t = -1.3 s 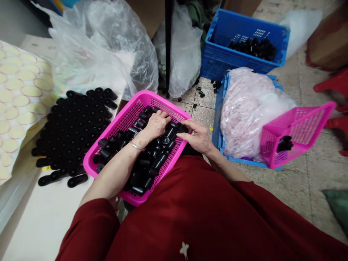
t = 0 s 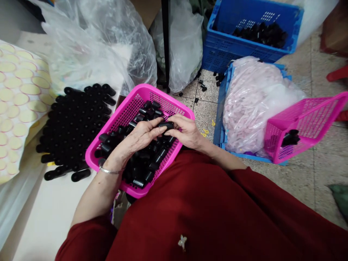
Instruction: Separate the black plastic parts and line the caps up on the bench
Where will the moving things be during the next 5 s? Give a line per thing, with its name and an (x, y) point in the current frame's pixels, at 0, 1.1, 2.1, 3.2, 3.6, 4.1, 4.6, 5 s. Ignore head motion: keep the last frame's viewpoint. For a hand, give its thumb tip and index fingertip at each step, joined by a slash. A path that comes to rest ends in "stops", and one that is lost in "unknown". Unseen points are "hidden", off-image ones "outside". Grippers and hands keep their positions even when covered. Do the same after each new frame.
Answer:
black plastic capsule part: (167, 126) (60, 183) stops
black plastic capsule part: hidden hidden (143, 138) (122, 147) (133, 150) (126, 149) (122, 151) (116, 156)
left hand: (168, 129)/(169, 124) (120, 161)/(121, 154) (143, 141)/(142, 134) (117, 146)/(122, 142) (133, 148)/(135, 144) (123, 146)/(126, 143) (120, 147)/(121, 146) (112, 155)/(115, 151)
right hand: (166, 134)/(163, 125) (155, 136)/(153, 130) (157, 135)/(158, 123) (164, 150)/(163, 152) (157, 152)/(154, 145) (160, 156)/(157, 157) (154, 157)/(155, 151) (153, 162)/(148, 154)

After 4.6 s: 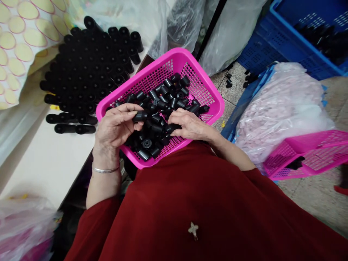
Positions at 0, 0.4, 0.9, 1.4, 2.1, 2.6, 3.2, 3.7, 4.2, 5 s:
black plastic capsule part: (140, 115) (133, 119) (121, 122) (145, 124) (157, 124) (32, 144) hidden hidden hidden hidden
black plastic capsule part: hidden hidden hidden hidden hidden hidden hidden hidden (150, 139) (150, 130)
black plastic cap: hidden hidden hidden hidden hidden hidden hidden (164, 121) (158, 117) (161, 119)
left hand: (140, 110)/(141, 109) (129, 116)/(132, 113) (119, 119)/(122, 116) (143, 121)/(145, 117) (156, 122)/(156, 114) (57, 138)/(32, 139) (95, 137)/(92, 126) (137, 138)/(134, 129) (141, 121)/(152, 125) (164, 135)/(155, 128)
right hand: (167, 134)/(169, 129) (163, 139)/(160, 130) (159, 132)/(157, 129) (162, 132)/(161, 118) (153, 133)/(153, 124) (157, 130)/(160, 128) (161, 132)/(156, 127) (164, 121)/(160, 118) (160, 121)/(159, 112) (164, 121)/(160, 111)

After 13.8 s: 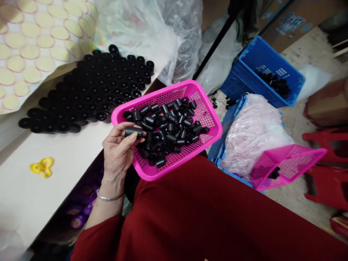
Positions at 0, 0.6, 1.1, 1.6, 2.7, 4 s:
black plastic cylinder part: (133, 132) (152, 134) (159, 131) hidden (188, 119) (181, 118)
black plastic cap: hidden hidden hidden (188, 123) (196, 120) (194, 122)
left hand: (138, 133)/(132, 124) (158, 135)/(152, 128) (165, 132)/(160, 125) (166, 135)/(157, 138) (191, 114)/(187, 115) (182, 112)/(180, 112)

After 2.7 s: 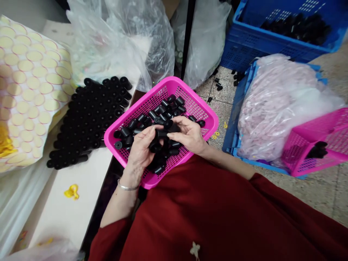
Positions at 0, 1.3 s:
left hand: (159, 129)/(162, 127) (153, 128)/(155, 126)

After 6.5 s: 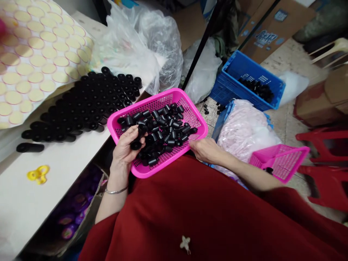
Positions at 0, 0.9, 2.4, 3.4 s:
left hand: (140, 131)/(140, 128) (135, 122)/(144, 131) (155, 132)/(151, 130) (155, 131)/(154, 131)
right hand: (184, 139)/(186, 141) (155, 146)/(151, 136) (177, 126)/(172, 124) (164, 129)/(164, 121)

